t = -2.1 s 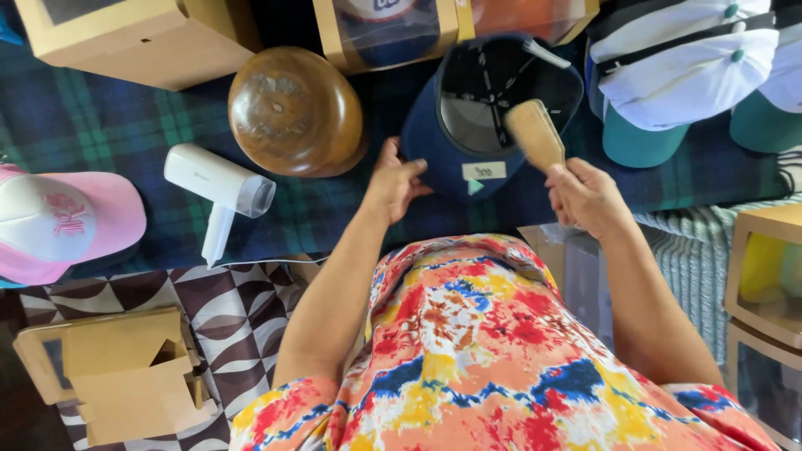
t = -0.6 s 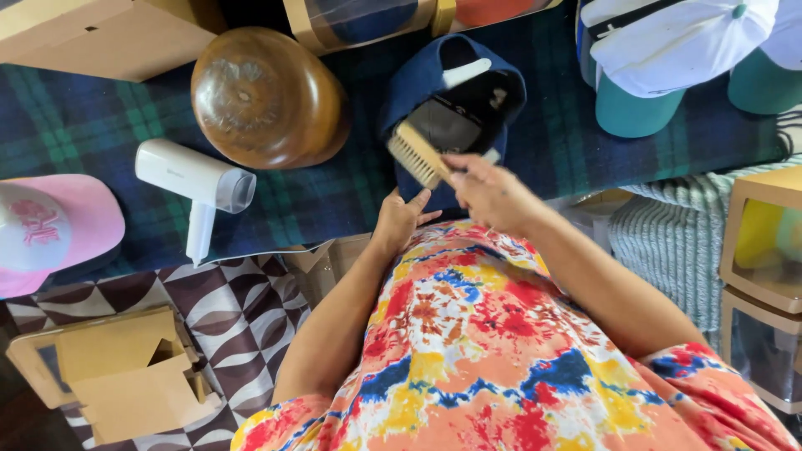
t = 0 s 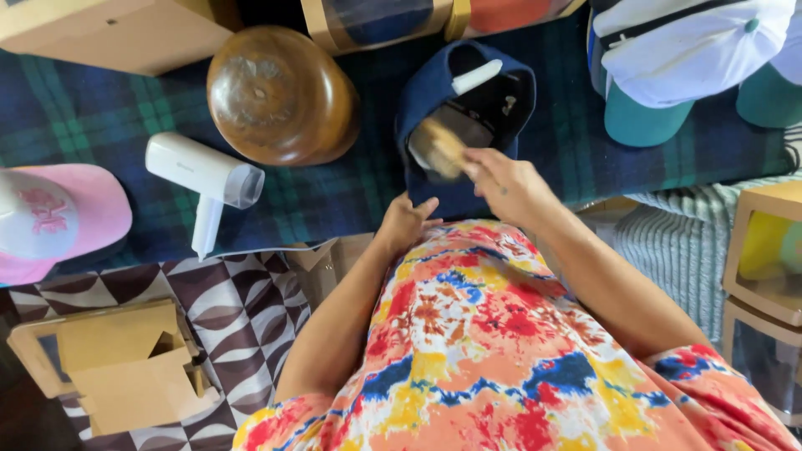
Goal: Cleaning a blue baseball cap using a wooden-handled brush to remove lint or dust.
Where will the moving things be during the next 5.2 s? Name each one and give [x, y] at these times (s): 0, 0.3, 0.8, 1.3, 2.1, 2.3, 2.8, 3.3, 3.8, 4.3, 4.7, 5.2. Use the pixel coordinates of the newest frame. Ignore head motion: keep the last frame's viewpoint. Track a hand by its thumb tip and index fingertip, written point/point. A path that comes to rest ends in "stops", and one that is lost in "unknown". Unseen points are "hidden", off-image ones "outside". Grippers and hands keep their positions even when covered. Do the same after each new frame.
blue baseball cap: [464, 123] [481, 128] [466, 130] [474, 131] [463, 128] [452, 133] [461, 135] [465, 131] [460, 130] [460, 110] [459, 90] [468, 109]
wooden-handled brush: [446, 148] [504, 132] [456, 165] [475, 146] [490, 123] [496, 120] [506, 124] [466, 157] [493, 128] [504, 121] [501, 108] [459, 141]
left hand: [436, 198]/[427, 190] [443, 200]/[433, 190] [439, 197]/[430, 186] [440, 198]/[428, 187] [421, 156]/[419, 134] [411, 139]/[411, 112] [420, 184]/[411, 179] [419, 185]/[408, 170] [414, 170]/[404, 156] [406, 128]/[393, 103] [413, 127]/[404, 116] [422, 95]/[415, 88]
right hand: [474, 171]/[470, 157] [515, 164]/[517, 156] [483, 173]/[477, 166] [467, 170]/[463, 162] [500, 161]/[506, 140] [504, 149]/[513, 146] [505, 154]/[514, 157] [480, 173]/[491, 172] [503, 161]/[511, 152] [512, 152]/[526, 153] [513, 150]/[525, 147] [473, 167]/[490, 163]

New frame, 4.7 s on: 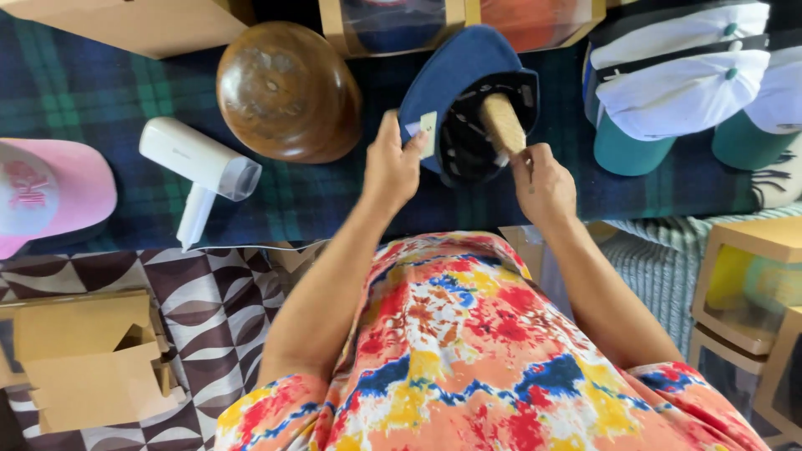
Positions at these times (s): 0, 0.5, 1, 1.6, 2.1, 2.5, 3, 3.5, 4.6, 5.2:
blue baseball cap: [469, 104] [477, 123] [484, 136] [505, 145] [503, 145] [515, 136] [511, 130] [489, 139] [437, 166] [387, 147]
wooden-handled brush: [504, 127] [461, 153] [435, 214] [464, 212] [472, 160] [455, 213] [478, 160] [457, 223] [521, 119] [479, 152]
left hand: [421, 135]/[413, 123] [434, 104]/[428, 98] [455, 112]/[452, 101] [477, 122]/[480, 115] [470, 127]/[479, 118] [507, 108]/[507, 102] [512, 102]/[510, 96] [473, 90]/[472, 73] [376, 185]/[372, 179] [305, 267]/[302, 238]
right hand: [512, 168]/[523, 166] [473, 180]/[489, 178] [466, 213]/[465, 213] [493, 229]/[493, 225] [471, 196]/[475, 182] [486, 217]/[488, 224] [493, 191]/[492, 192] [482, 225]/[484, 216] [522, 149]/[537, 146] [449, 113]/[442, 85]

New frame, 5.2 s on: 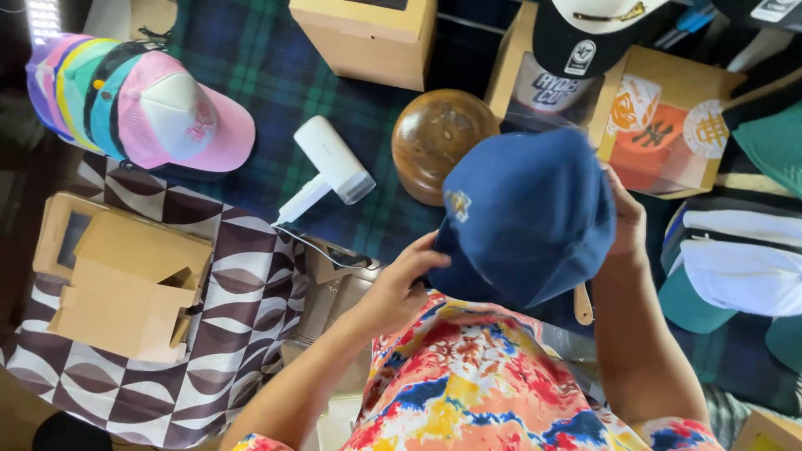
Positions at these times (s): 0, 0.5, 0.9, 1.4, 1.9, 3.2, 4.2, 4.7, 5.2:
blue baseball cap: [524, 215] [455, 156] [446, 159] [472, 179] [523, 230] [518, 228] [515, 233] [513, 233] [529, 222]
wooden-handled brush: [583, 301] [583, 301] [583, 301] [583, 301] [583, 301] [583, 301] [583, 301] [615, 239] [571, 170]
left hand: [425, 281]/[443, 257] [398, 129]/[397, 113] [391, 125]/[397, 118] [422, 141]/[431, 141] [485, 175]/[490, 160] [511, 149]/[521, 159] [482, 163]/[479, 167] [449, 262]/[449, 265] [543, 284]/[549, 281]
right hand: [572, 209]/[573, 186] [501, 116]/[498, 96] [504, 126]/[494, 119] [543, 156]/[535, 135] [588, 208]/[573, 195] [568, 165]/[554, 168] [573, 175]/[582, 190] [618, 283]/[621, 269] [586, 220]/[589, 207]

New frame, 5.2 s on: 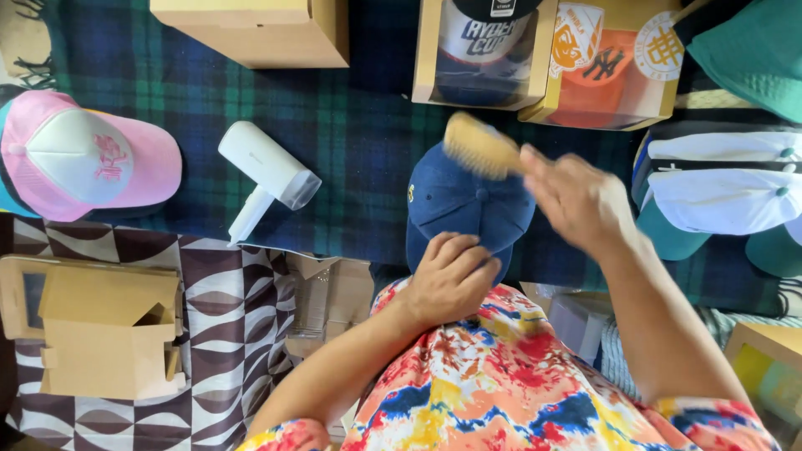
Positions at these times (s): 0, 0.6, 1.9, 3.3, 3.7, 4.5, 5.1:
blue baseball cap: [469, 203] [474, 190] [474, 197] [474, 189] [473, 187] [478, 195] [480, 200]
wooden-handled brush: [491, 149] [523, 120] [505, 119] [537, 98] [538, 130] [548, 172] [504, 175]
left hand: [492, 270]/[499, 264] [494, 253]/[514, 244] [496, 253]/[513, 245] [493, 259]/[511, 241] [494, 251]/[515, 240] [501, 251]/[512, 238] [483, 190]/[473, 176]
right hand: [531, 187]/[533, 172] [553, 147]/[548, 132] [538, 147]/[531, 133] [559, 135]/[554, 121] [568, 163]/[561, 150] [566, 183]/[562, 176] [458, 248]/[459, 233]

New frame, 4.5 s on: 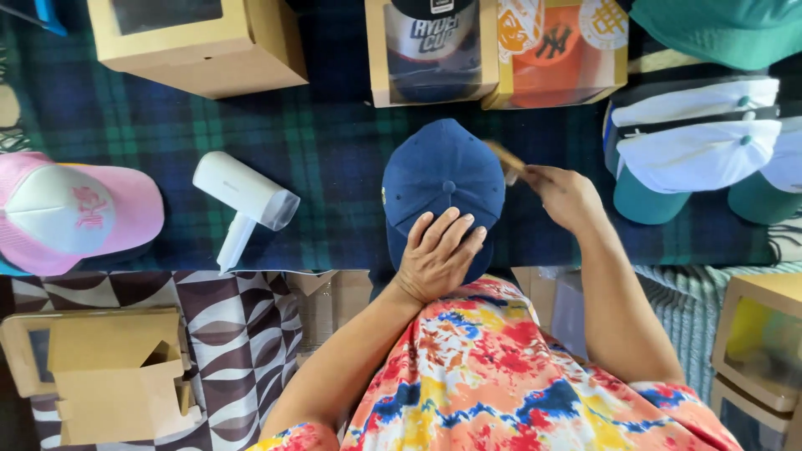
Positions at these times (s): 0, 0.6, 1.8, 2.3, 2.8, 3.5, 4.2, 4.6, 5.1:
wooden-handled brush: [509, 162] [460, 177] [383, 139] [411, 168] [382, 187] [373, 185] [351, 204] [455, 181] [421, 109]
left hand: [474, 245]/[482, 231] [444, 190]/[435, 177] [379, 177]/[381, 143] [392, 207]/[394, 173] [381, 224]/[364, 193] [381, 202]/[357, 186] [378, 226]/[351, 206] [416, 184]/[432, 154] [404, 126]/[410, 105]
right hand: [532, 169]/[528, 162] [432, 248]/[430, 235] [428, 235]/[425, 227] [430, 232]/[433, 227] [427, 234]/[429, 227] [505, 210]/[517, 187] [493, 230]/[504, 206] [441, 235]/[445, 234] [434, 222]/[437, 221]

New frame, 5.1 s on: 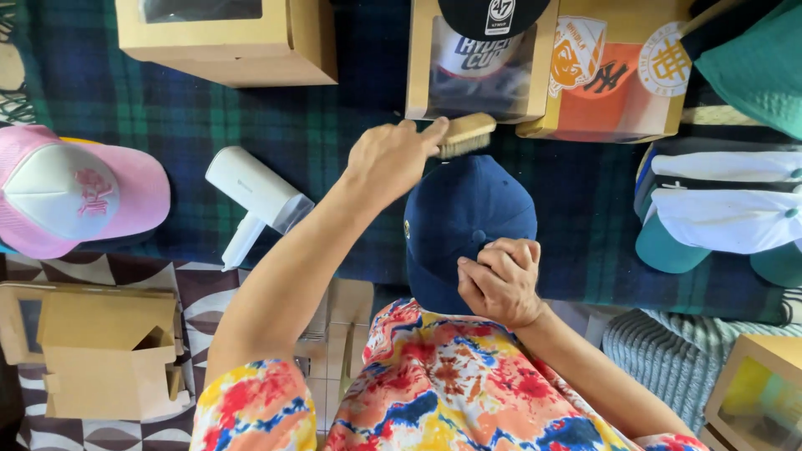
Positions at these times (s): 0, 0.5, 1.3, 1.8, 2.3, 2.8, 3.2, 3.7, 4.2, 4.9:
blue baseball cap: [469, 229] [464, 232] [462, 238] [465, 243] [462, 248] [476, 231] [470, 249] [478, 235] stops
wooden-handled brush: [456, 135] [440, 145] [383, 240] [382, 252] [413, 192] [402, 238] [484, 186] [519, 163] [552, 191] [542, 202]
left hand: [436, 152]/[445, 129] [418, 171]/[422, 143] [379, 266]/[368, 234] [389, 280]/[371, 250] [394, 237]/[395, 204] [442, 267]/[439, 260] [476, 292]/[471, 277] [491, 295]/[491, 275] stops
right hand: [458, 265]/[460, 263] [456, 266]/[460, 263] [459, 269]/[458, 266] [459, 268]/[459, 267] [456, 269]/[461, 270] [445, 299]/[443, 263] [525, 225]/[519, 200] [544, 168]/[545, 168] [574, 236]/[573, 211] [567, 221]/[560, 212]

